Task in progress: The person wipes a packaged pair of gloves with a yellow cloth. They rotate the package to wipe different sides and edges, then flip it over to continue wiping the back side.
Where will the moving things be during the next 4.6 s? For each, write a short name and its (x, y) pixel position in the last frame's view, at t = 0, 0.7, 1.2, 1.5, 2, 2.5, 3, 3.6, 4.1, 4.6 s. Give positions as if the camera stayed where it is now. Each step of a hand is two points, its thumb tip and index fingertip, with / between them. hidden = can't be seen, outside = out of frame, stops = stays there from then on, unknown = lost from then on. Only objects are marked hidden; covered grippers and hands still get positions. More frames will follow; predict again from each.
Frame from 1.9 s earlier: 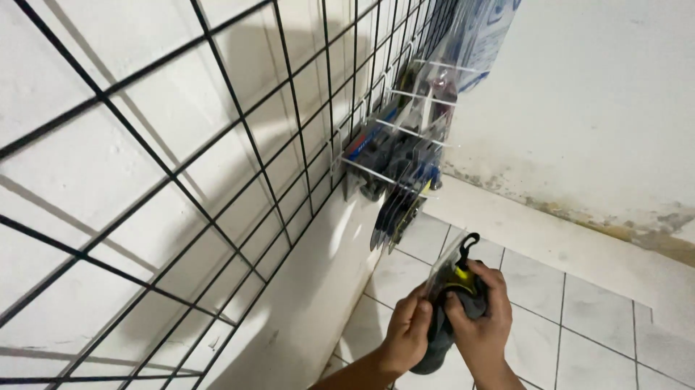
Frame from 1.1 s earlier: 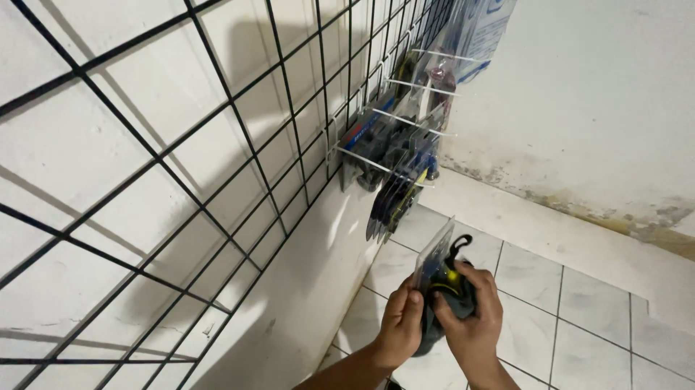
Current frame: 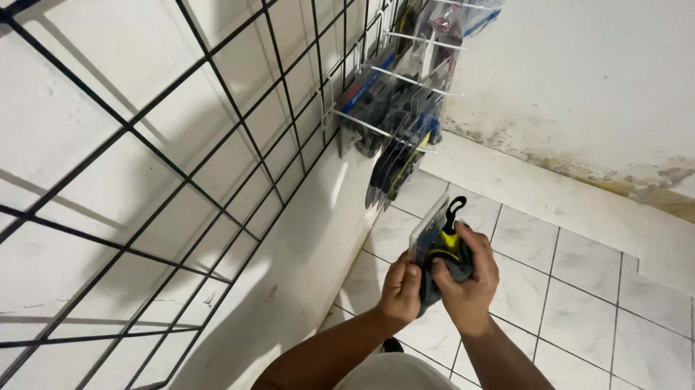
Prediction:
left hand: (416, 268)/(432, 248) (424, 275)/(433, 240) (427, 278)/(436, 243) (417, 269)/(432, 243) (414, 264)/(431, 241) (420, 268)/(435, 235) (419, 269)/(432, 236) (420, 267)/(432, 233) (418, 266)/(431, 232) (417, 269)/(431, 238)
right hand: (438, 261)/(457, 226) (450, 253)/(466, 221) (452, 252)/(465, 223) (440, 263)/(457, 246) (436, 262)/(457, 235) (445, 241)/(454, 229) (442, 249)/(448, 229) (438, 255)/(450, 231) (440, 250)/(450, 234) (440, 248)/(445, 238)

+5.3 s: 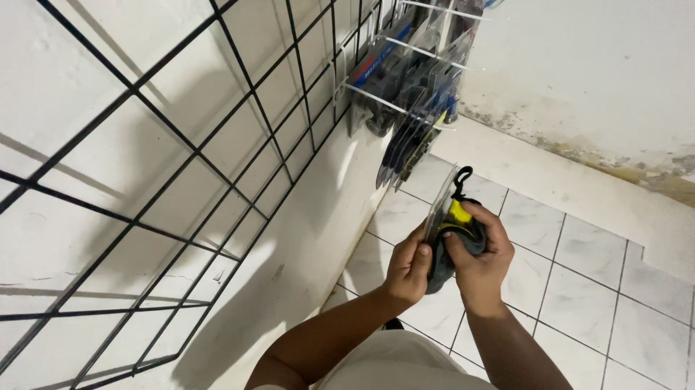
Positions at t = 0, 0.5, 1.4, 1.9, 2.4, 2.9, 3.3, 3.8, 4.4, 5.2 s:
left hand: (423, 247)/(438, 215) (427, 253)/(441, 218) (428, 251)/(443, 221) (422, 243)/(436, 213) (419, 245)/(438, 216) (420, 244)/(438, 217) (417, 234)/(432, 207) (418, 235)/(434, 210) (420, 228)/(441, 205) (413, 220)/(431, 197)
right hand: (447, 233)/(467, 206) (451, 224)/(461, 217) (450, 227)/(463, 218) (444, 227)/(456, 216) (443, 232)/(469, 206) (449, 223)/(474, 210) (440, 231)/(475, 205) (448, 224)/(464, 208) (444, 232)/(465, 208) (436, 241)/(457, 213)

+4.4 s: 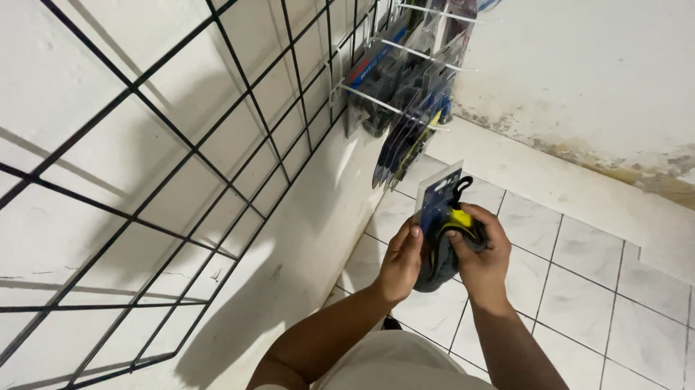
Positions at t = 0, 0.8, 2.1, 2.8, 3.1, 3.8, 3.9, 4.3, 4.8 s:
blue blister package: (434, 208) (428, 209) (444, 212) (444, 209) (449, 215) (441, 218) (439, 219) (453, 244) (463, 230)
yellow and dark gray cloth: (450, 238) (447, 242) (447, 265) (454, 255) (453, 261) (448, 261) (446, 263) (478, 234) (487, 242)
left hand: (417, 227)/(437, 205) (409, 220)/(427, 197) (423, 227)/(446, 207) (420, 220)/(439, 209) (424, 224)/(443, 215) (419, 226)/(435, 214) (423, 232)/(432, 218) (445, 256)/(445, 229) (450, 245)/(438, 210)
right hand: (441, 232)/(461, 208) (433, 241)/(454, 213) (451, 238)/(465, 232) (452, 245)/(459, 240) (449, 240)/(449, 239) (450, 244)/(449, 240) (453, 246)/(447, 244) (478, 222)/(469, 220) (488, 229)/(497, 194)

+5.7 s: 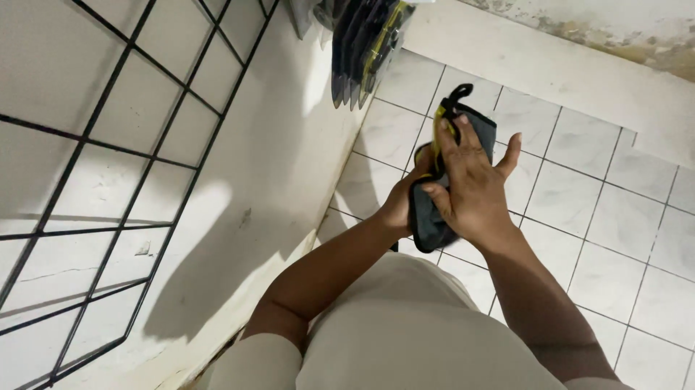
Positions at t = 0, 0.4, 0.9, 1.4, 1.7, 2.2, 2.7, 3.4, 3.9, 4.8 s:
blue blister package: (450, 171) (446, 147) (458, 152) (441, 147) (443, 142) (445, 146) (439, 146) (445, 147) (445, 148) (450, 150)
yellow and dark gray cloth: (447, 171) (438, 169) (450, 173) (433, 194) (434, 185) (432, 192) (427, 196) (429, 194) (432, 193) (442, 182)
left hand: (408, 137)/(438, 141) (408, 127)/(431, 145) (417, 134)/(444, 151) (407, 118)/(444, 151) (412, 109)/(437, 145) (410, 120)/(447, 137) (408, 119)/(440, 132) (410, 130)/(441, 138) (412, 124)/(443, 126) (416, 135)/(447, 143)
right hand: (417, 189)/(438, 129) (424, 201)/(416, 166) (447, 197)/(428, 168) (440, 218)/(414, 206) (430, 215)/(409, 194) (433, 219)/(417, 201) (427, 222)/(413, 201) (437, 218)/(428, 175) (447, 208)/(436, 171) (438, 209)/(437, 170)

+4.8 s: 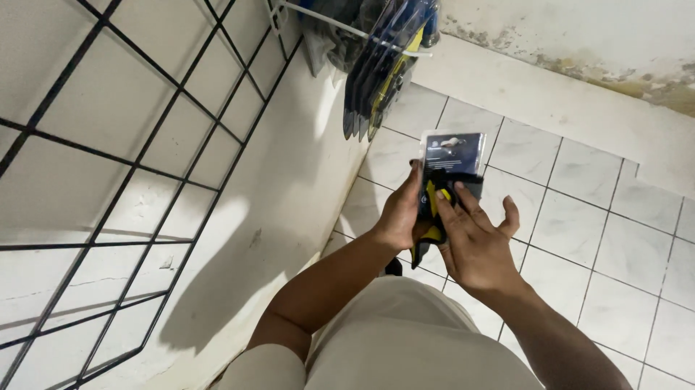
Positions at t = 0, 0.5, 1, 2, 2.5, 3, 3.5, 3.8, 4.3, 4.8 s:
blue blister package: (450, 175) (461, 186) (447, 186) (455, 174) (448, 173) (449, 174) (446, 182) (453, 166) stops
yellow and dark gray cloth: (442, 206) (453, 199) (470, 193) (440, 213) (433, 217) (441, 212) (457, 195) (445, 203) (443, 227) (441, 193)
left hand: (416, 161)/(446, 169) (427, 178)/(447, 184) (424, 171)/(450, 165) (430, 167)/(440, 161) (414, 163)/(434, 166) (413, 164)/(440, 162) (424, 173)/(446, 168) (430, 166)/(432, 134) (421, 172)/(426, 146) (417, 177)/(426, 158)
right hand: (439, 232)/(437, 195) (444, 208)/(455, 162) (468, 203)/(498, 154) (432, 244)/(439, 196) (428, 243)/(431, 200) (438, 238)/(447, 195) (441, 208)/(474, 158) (433, 229)/(452, 189) (473, 197)/(492, 170) (440, 214)/(430, 198)

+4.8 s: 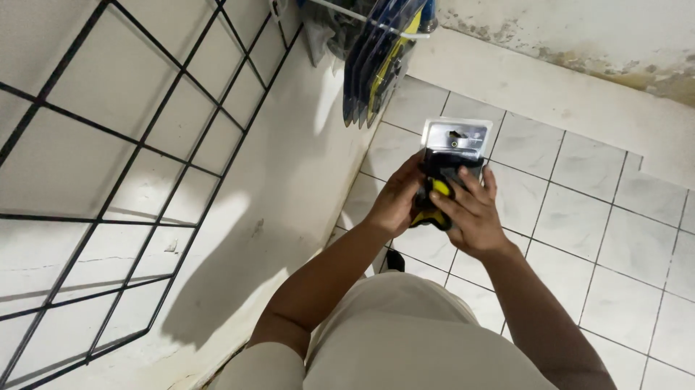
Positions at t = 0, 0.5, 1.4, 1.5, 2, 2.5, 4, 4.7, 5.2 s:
left hand: (419, 171)/(428, 152) (423, 171)/(438, 174) (420, 151)/(442, 159) (421, 164)/(442, 164) (417, 163)/(438, 160) (414, 155)/(443, 146) (410, 161)/(435, 163) (409, 164)/(432, 173) (410, 159)/(437, 171)
right hand: (442, 208)/(432, 192) (452, 216)/(433, 196) (436, 200)/(423, 173) (444, 194)/(434, 161) (436, 192)/(429, 159) (423, 199)/(421, 160) (429, 203)/(415, 168) (423, 211)/(410, 190) (422, 214)/(410, 194)

